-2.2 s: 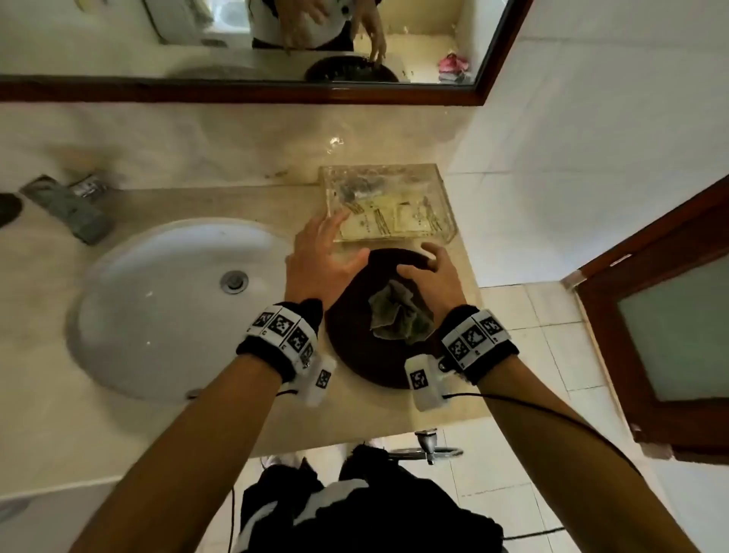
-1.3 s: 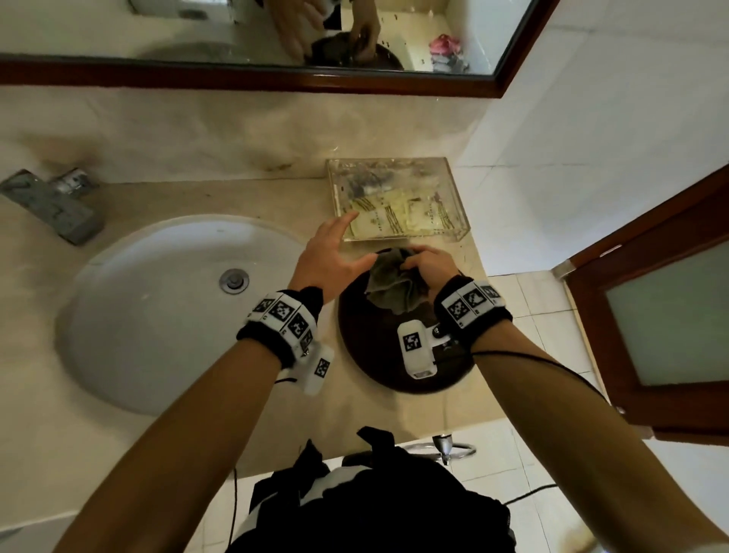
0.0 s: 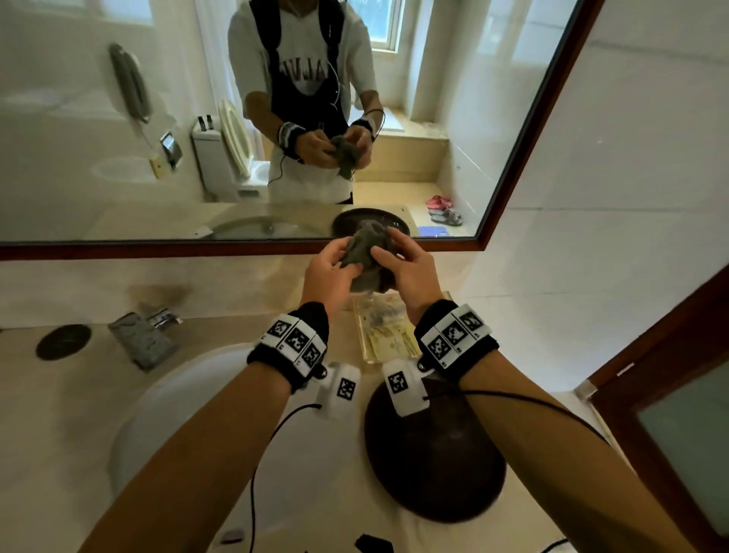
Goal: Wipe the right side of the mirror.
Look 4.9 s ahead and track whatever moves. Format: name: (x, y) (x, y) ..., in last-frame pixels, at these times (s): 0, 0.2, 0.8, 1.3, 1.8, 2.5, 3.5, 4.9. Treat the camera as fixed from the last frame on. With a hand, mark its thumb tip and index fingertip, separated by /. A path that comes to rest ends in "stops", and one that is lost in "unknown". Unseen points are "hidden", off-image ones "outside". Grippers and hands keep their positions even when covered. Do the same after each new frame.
dark gray-green rag: (368, 254) (363, 247) (391, 189) (481, 105) outside (472, 19) outside (496, 103)
left hand: (357, 266)/(356, 240) (353, 263)/(355, 231) (377, 208)/(391, 173) (434, 105)/(420, 58) (447, 23)/outside (436, 27)/outside outside (453, 20)/outside
right hand: (374, 252)/(386, 231) (362, 248)/(367, 225) (385, 198)/(393, 178) (466, 116)/(479, 89) outside (452, 76)/(459, 34) (450, 50)/outside (463, 124)/(485, 89)

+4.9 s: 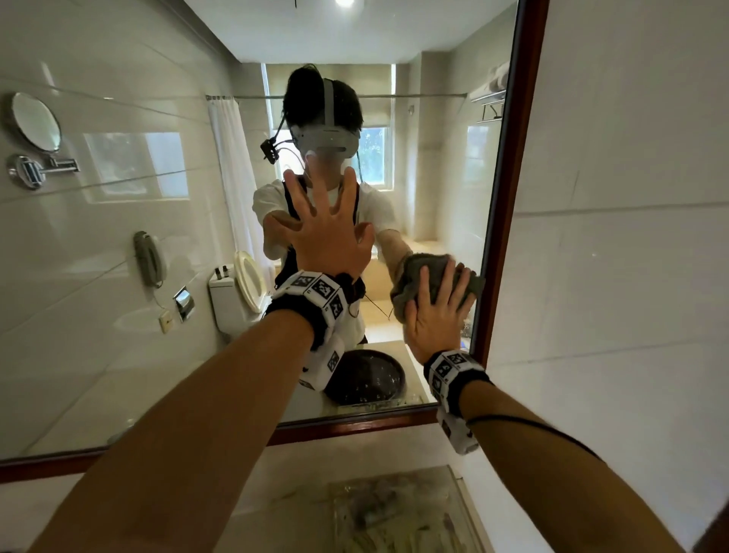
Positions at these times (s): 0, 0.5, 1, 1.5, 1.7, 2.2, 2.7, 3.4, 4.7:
dark gray-green rag: (434, 287) (422, 200) (398, 335) (418, 233) (416, 277) (442, 291) (443, 283) (419, 275) (406, 382)
left hand: (374, 223)/(346, 168) (370, 228)/(347, 170) (361, 297)/(355, 247) (364, 295)/(356, 250) (371, 289)/(356, 250) (392, 304)/(357, 261) (385, 303)/(357, 261) (357, 319)/(344, 272) (354, 334)/(329, 293)
right hand: (413, 299)/(428, 265) (392, 211)/(405, 174) (375, 357)/(376, 324) (392, 248)/(400, 213) (389, 295)/(396, 261) (415, 303)/(430, 270) (416, 293)/(435, 261) (393, 283)/(416, 252) (391, 372)/(419, 367)

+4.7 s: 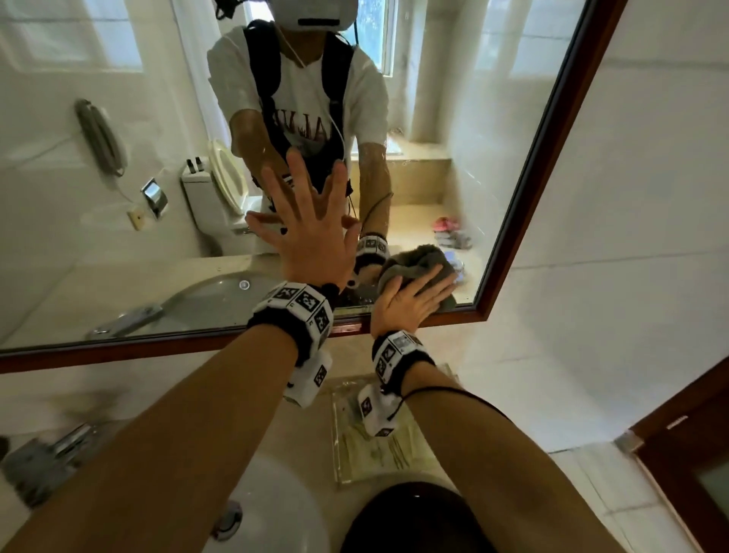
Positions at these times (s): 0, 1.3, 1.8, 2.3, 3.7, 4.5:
dark gray-green rag: (417, 280) (466, 285) (354, 303) (373, 299) (232, 312) (380, 289)
left hand: (363, 221)/(334, 164) (364, 221)/(332, 167) (308, 257)/(299, 199) (289, 280)/(268, 206) (148, 281)/(114, 216) (153, 274)/(118, 219)
right hand: (401, 270)/(431, 265) (471, 306)/(476, 281) (352, 305)/(355, 300) (367, 315)/(371, 295) (204, 297)/(255, 291) (374, 286)/(406, 293)

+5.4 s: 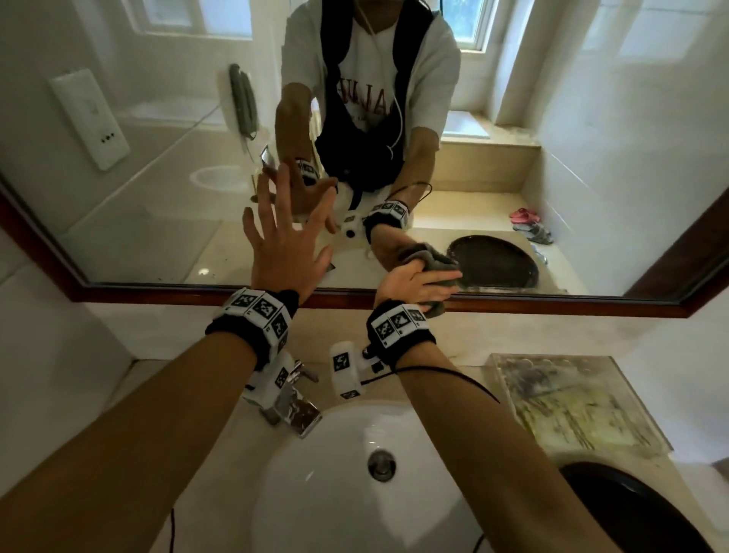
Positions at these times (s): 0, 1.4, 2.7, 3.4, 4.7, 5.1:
dark gray-green rag: (429, 274) (435, 261) (358, 290) (442, 288) (377, 285) (290, 280)
left hand: (332, 249)/(327, 186) (278, 247)/(242, 181) (288, 244)/(259, 170) (282, 240)/(253, 172) (236, 250)/(218, 184) (237, 248)/(218, 183)
right hand: (418, 263)/(448, 274) (421, 239)/(453, 259) (370, 282)/(375, 274) (455, 293)/(456, 280) (396, 291)/(405, 271) (308, 283)/(308, 270)

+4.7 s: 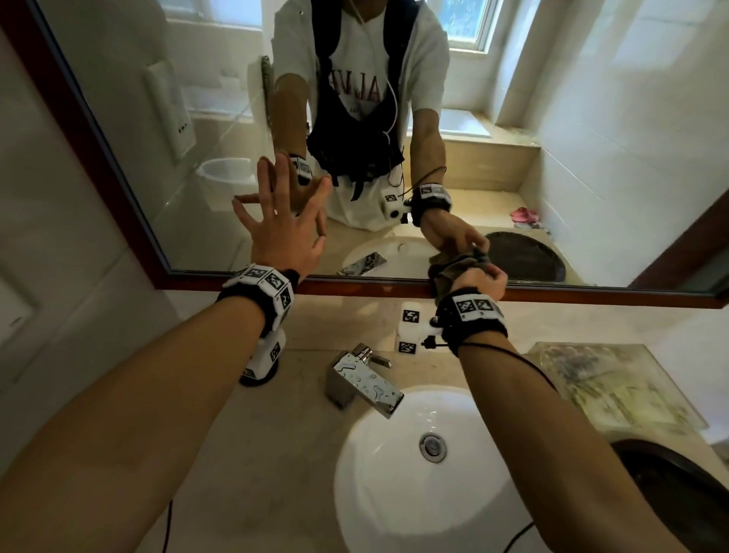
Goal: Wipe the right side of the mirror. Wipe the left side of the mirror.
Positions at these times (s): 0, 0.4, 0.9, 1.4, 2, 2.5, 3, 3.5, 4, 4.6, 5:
dark gray-green rag: (456, 275) (377, 269) (421, 259) (542, 245) (389, 247) (313, 240) (279, 226) (238, 226) (214, 131) (174, 54) (144, 2)
left hand: (328, 240)/(325, 176) (329, 238)/(323, 176) (330, 241)/(321, 176) (336, 241)/(320, 181) (325, 238)/(321, 197) (315, 255)/(307, 219) (267, 238)/(265, 219) (226, 235)/(232, 228) (194, 140)/(195, 112) (169, 81)/(177, 45) outside/(161, 6)
right hand: (476, 281)/(483, 263) (393, 273)/(395, 260) (444, 253)/(447, 243) (582, 234)/(593, 229) (396, 240)/(409, 226) (337, 221)/(320, 231) (302, 206)/(288, 219) (245, 232)/(249, 215) (244, 194)/(228, 137) (242, 130)/(224, 45) (207, 68)/outside

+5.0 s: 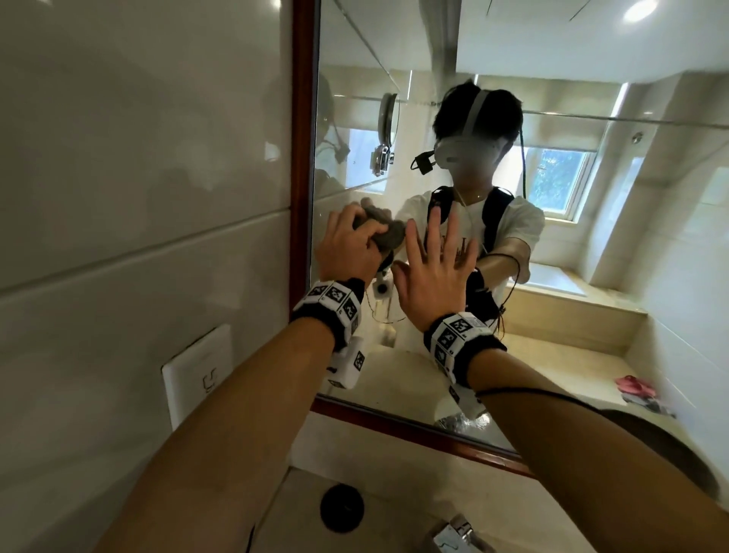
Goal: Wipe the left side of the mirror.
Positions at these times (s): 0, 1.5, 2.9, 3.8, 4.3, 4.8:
dark gray-green rag: (377, 234) (357, 174) (360, 221) (338, 247) (333, 309) (335, 328)
left hand: (376, 234)/(383, 234) (339, 180)/(363, 172) (357, 219)/(361, 228) (331, 245)/(338, 249) (332, 315)/(333, 320) (335, 335)/(342, 337)
right hand: (395, 265)/(416, 222) (381, 247)/(398, 200) (373, 279)/(393, 238) stops

